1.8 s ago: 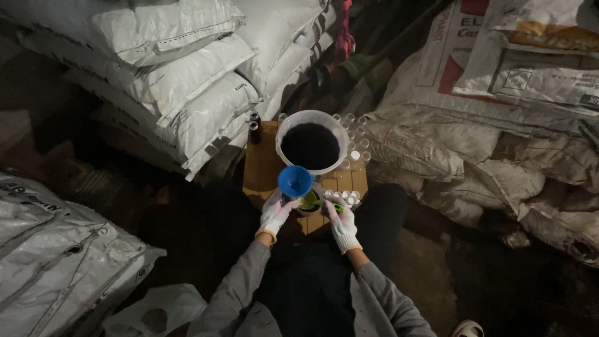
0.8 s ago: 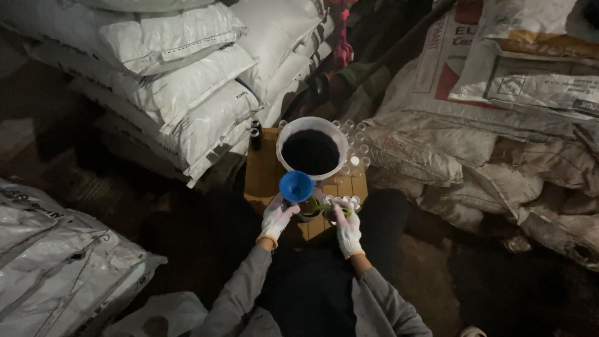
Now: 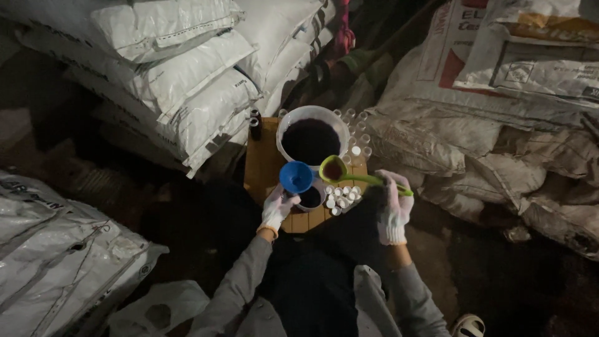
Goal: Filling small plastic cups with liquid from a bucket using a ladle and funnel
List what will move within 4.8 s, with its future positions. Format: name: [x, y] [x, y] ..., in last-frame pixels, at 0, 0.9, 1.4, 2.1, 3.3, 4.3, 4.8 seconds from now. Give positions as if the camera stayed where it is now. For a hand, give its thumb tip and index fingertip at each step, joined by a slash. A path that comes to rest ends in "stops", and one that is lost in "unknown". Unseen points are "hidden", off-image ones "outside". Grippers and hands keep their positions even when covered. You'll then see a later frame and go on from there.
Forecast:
green plastic ladle: [356, 177] [323, 173] [315, 174] [316, 182] [312, 179] [309, 185] [338, 195]
right hand: [387, 177]/[382, 175] [338, 189]/[336, 180] [329, 195]/[327, 185] [354, 192]/[336, 197] [341, 229]/[329, 210] [330, 224]/[318, 213] [356, 194]/[354, 191]

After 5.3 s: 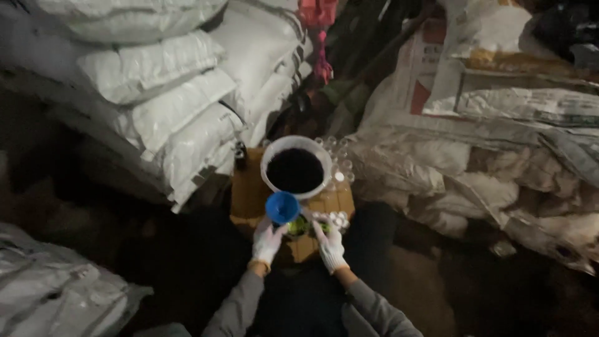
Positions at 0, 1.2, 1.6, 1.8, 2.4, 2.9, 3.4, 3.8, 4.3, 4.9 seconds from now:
right hand: [312, 221]/[317, 220] [307, 223]/[309, 218] [301, 236]/[301, 227] [304, 249]/[298, 236] [304, 248]/[297, 234] [304, 246]/[301, 234] [310, 234]/[312, 225] [311, 232]/[312, 226] [309, 234]/[311, 228] [324, 226]/[323, 222]

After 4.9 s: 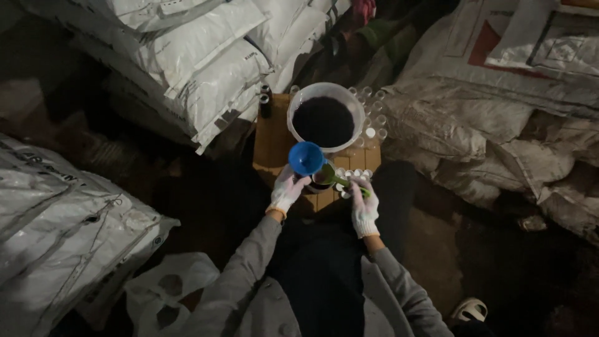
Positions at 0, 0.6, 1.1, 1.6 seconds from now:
green plastic ladle: [338, 181] [364, 166] [345, 162] [328, 163]
right hand: [353, 180]/[352, 176] [387, 171]/[387, 169] [358, 176]/[358, 170] [334, 193]/[335, 177]

